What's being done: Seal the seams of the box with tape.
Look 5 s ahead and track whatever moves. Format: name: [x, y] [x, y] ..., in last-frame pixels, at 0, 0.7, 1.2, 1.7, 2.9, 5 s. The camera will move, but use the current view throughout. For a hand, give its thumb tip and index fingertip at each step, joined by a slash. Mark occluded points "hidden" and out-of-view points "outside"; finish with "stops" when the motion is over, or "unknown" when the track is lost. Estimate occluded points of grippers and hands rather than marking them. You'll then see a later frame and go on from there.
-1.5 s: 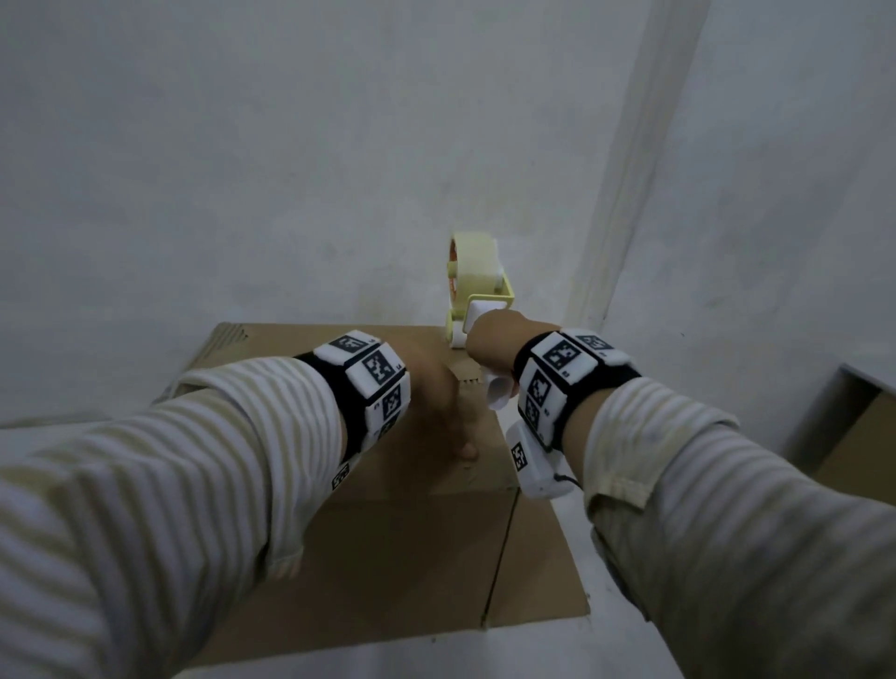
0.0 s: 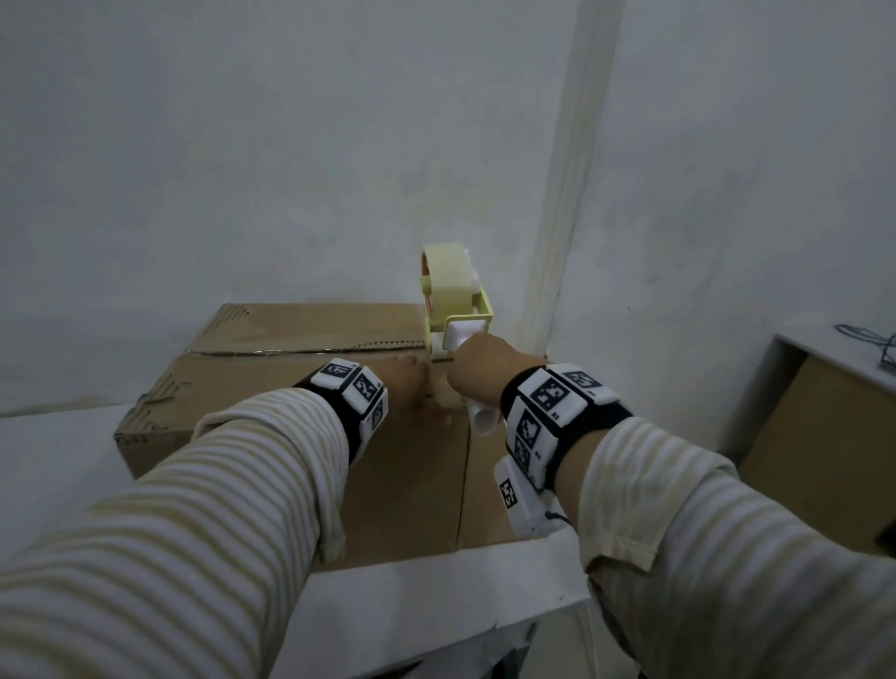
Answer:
yellow tape dispenser with white handle: [456, 311] [478, 324] [477, 331] [500, 365] [542, 314] [206, 256]
left hand: [449, 414]/[425, 370] [462, 397]/[435, 379] [454, 406]/[454, 340] [448, 398]/[454, 369] [473, 392]/[450, 377] [218, 314]/[207, 307]
right hand: [455, 374]/[463, 375] [484, 397]/[496, 400] [496, 402]/[502, 402] [519, 444]/[515, 443] [534, 404]/[550, 397] [214, 320]/[237, 302]

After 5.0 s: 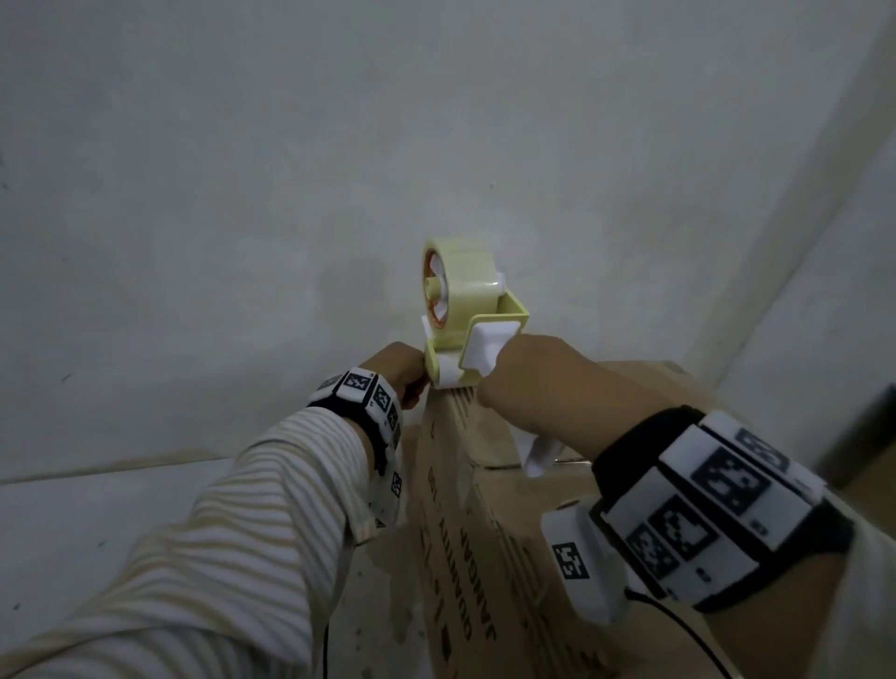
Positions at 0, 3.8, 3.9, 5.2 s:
yellow tape dispenser with white handle: [470, 319] [585, 498] [600, 527] outside
left hand: [418, 376]/[422, 374] outside/[529, 562] outside/[535, 575] outside/[545, 583]
right hand: [503, 425]/[504, 387] outside outside outside

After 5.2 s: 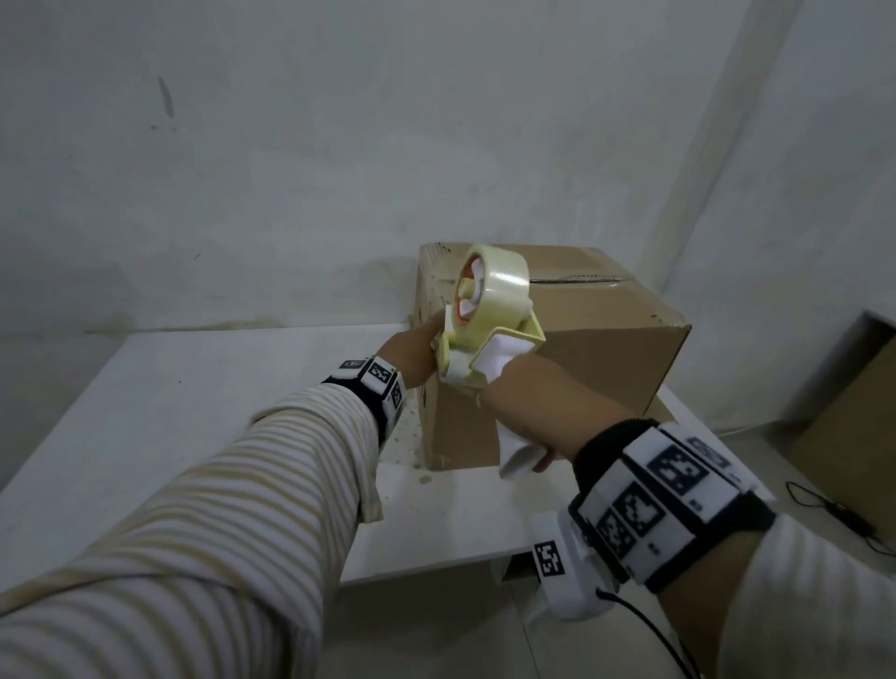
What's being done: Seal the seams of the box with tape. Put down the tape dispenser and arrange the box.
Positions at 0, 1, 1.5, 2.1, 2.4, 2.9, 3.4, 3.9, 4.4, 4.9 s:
yellow tape dispenser with white handle: [491, 329] [276, 342] [287, 371] [276, 353] stops
left hand: [438, 349]/[450, 301] [241, 398]/[238, 392] [220, 400]/[223, 400] [290, 347]/[294, 341] [389, 293]/[395, 281] [448, 295]/[433, 282] [441, 290]/[452, 272] [435, 266]/[427, 249] [441, 258]/[430, 253] [448, 288]/[429, 277]
right hand: [489, 393]/[501, 406] [277, 373]/[295, 364] [268, 384]/[292, 377] [309, 337]/[316, 323] [407, 273]/[403, 260] [446, 321]/[441, 307] [441, 331]/[450, 320] [457, 296]/[468, 295] [455, 310]/[460, 296] [441, 326]/[444, 302]

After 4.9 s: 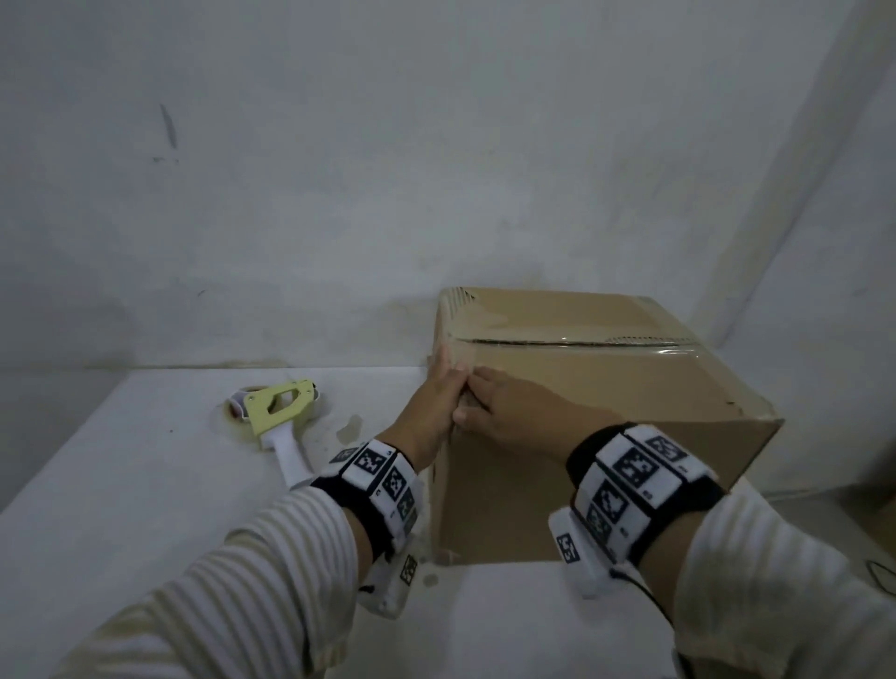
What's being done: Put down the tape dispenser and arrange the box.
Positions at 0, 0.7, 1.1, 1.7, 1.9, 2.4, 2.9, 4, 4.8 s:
brown cardboard box: [588, 406] [588, 406] [588, 406] [588, 406] [588, 406] [588, 406] [588, 406] [588, 406] [576, 421]
left hand: [465, 360]/[444, 339] [471, 381]/[471, 355] [498, 370]/[492, 366] [531, 377]/[505, 380] [576, 381]/[541, 376] [740, 394]/[718, 389] [742, 386]/[724, 362] [502, 376]/[486, 388] [496, 374]/[465, 366]
right hand: [453, 413]/[459, 375] [475, 430]/[466, 385] [534, 341]/[544, 336] [625, 371]/[633, 362] [680, 376]/[682, 367] [737, 386]/[720, 393] [721, 386]/[708, 379] [696, 392]/[702, 396] [681, 376]/[682, 367]

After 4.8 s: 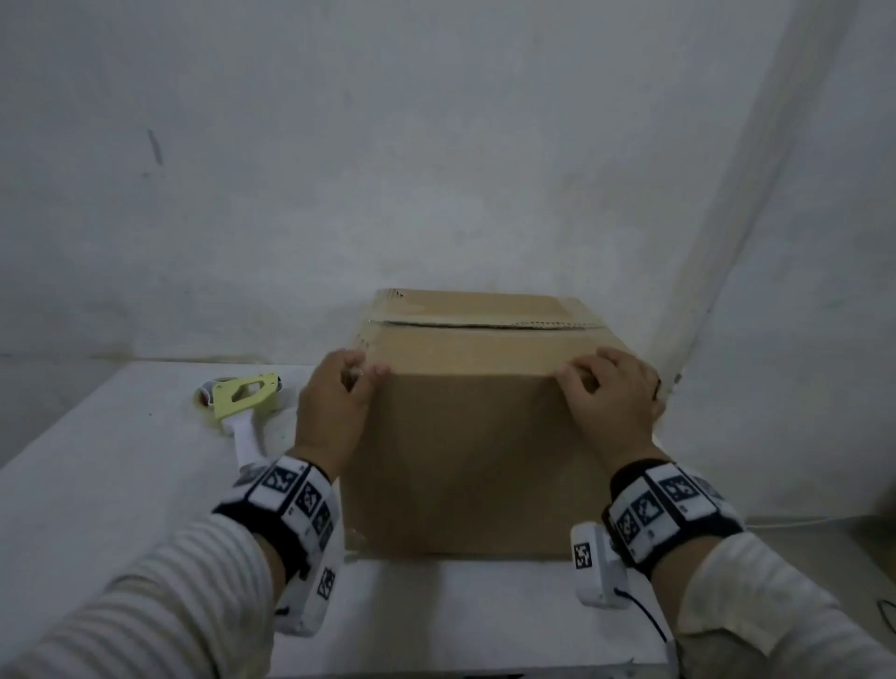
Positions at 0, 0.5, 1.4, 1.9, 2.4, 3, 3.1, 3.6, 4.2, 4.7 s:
brown cardboard box: [483, 413] [477, 401] [473, 372] [494, 371] [492, 381] [486, 378] [490, 380] [490, 374] [493, 377] [493, 381]
left hand: [381, 360]/[363, 354] [382, 285]/[335, 251] [374, 332]/[350, 305] [377, 360]/[352, 337] [371, 376]/[351, 347] [291, 381]/[294, 385] [284, 370]/[293, 376] [330, 349]/[336, 361] [381, 348]/[369, 330] [375, 350]/[365, 330]
right hand: [562, 369]/[574, 363] [547, 302]/[563, 269] [549, 333]/[565, 316] [439, 371]/[442, 342] [423, 376]/[423, 340] [426, 369]/[424, 341] [433, 366]/[429, 340] [440, 364]/[436, 336] [465, 400]/[475, 362] [469, 450]/[479, 445]

